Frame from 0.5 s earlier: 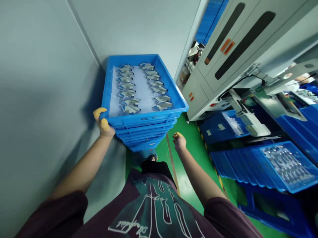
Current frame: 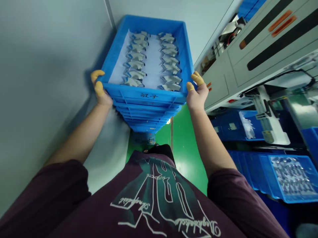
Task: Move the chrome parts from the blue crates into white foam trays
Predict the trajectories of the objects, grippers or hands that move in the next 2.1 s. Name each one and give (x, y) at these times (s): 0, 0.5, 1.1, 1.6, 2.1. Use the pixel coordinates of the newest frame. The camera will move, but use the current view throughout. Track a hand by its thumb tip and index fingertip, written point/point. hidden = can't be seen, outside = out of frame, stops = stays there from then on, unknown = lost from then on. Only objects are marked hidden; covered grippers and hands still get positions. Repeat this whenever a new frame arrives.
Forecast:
stack of blue crates with chrome parts: (147, 83) (146, 80) (152, 78) (147, 83) (146, 84)
right hand: (188, 84)/(190, 77) (180, 92)/(181, 80) (193, 93)/(191, 82) (180, 91)/(181, 80) (184, 90)/(185, 80)

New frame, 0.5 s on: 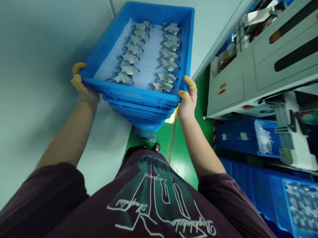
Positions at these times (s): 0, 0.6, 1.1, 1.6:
left hand: (78, 73)/(84, 69) (88, 92)/(87, 84) (71, 66)/(95, 65) (89, 76)/(105, 76)
right hand: (179, 91)/(183, 78) (193, 94)/(194, 81) (179, 90)/(182, 77) (184, 90)/(188, 77)

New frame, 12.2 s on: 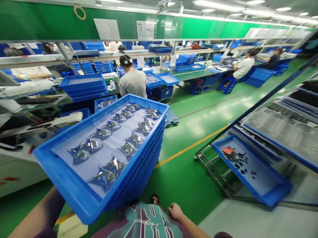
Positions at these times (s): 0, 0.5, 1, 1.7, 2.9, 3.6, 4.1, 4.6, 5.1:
stack of blue crates with chrome parts: hidden (146, 129) (163, 114) (187, 99) (222, 82) (240, 75) (253, 70) (264, 66) (275, 64)
right hand: (171, 211)/(171, 214) (172, 138)/(175, 134) (171, 118)/(169, 119) (199, 100)/(198, 100) (237, 80)/(234, 80) (255, 71)/(252, 72) (266, 67)/(263, 68) (282, 65)/(287, 65) (294, 62)/(297, 62)

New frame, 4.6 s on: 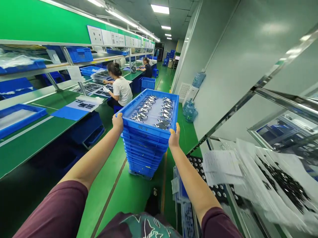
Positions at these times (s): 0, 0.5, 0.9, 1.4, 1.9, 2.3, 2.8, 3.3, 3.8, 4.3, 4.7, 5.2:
stack of blue crates with chrome parts: (148, 131) (157, 108) (161, 96) (164, 88) (167, 81) (168, 77) (168, 73) (168, 71) (167, 68) (166, 67) stops
left hand: (120, 115)/(119, 113) (137, 96)/(136, 97) (147, 88)/(146, 88) (151, 80)/(150, 80) (157, 74)/(156, 74) (161, 72)/(161, 72) (161, 68)/(161, 68) (163, 67)/(162, 67) (162, 65)/(161, 65) (161, 63)/(160, 63) (161, 62)/(160, 62) (160, 60)/(160, 61)
right hand: (172, 129)/(176, 123) (175, 104)/(176, 101) (178, 93)/(179, 91) (176, 85)/(177, 84) (177, 78)/(177, 78) (178, 75)/(179, 74) (176, 71)/(176, 70) (176, 69)/(176, 68) (175, 66)/(175, 66) (172, 65)/(172, 65) (172, 63)/(172, 63) unknown

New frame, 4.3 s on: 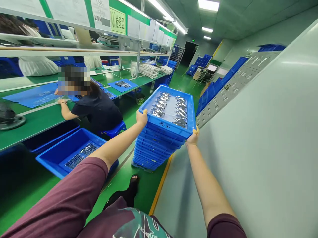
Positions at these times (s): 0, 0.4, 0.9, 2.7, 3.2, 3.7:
stack of blue crates with chrome parts: (163, 129) (169, 109) (174, 98) (187, 75) (189, 73) (190, 70)
left hand: (146, 110)/(143, 109) (157, 96)/(155, 96) (162, 84)/(161, 84) unknown
right hand: (194, 130)/(195, 124) (194, 110)/(195, 108) unknown

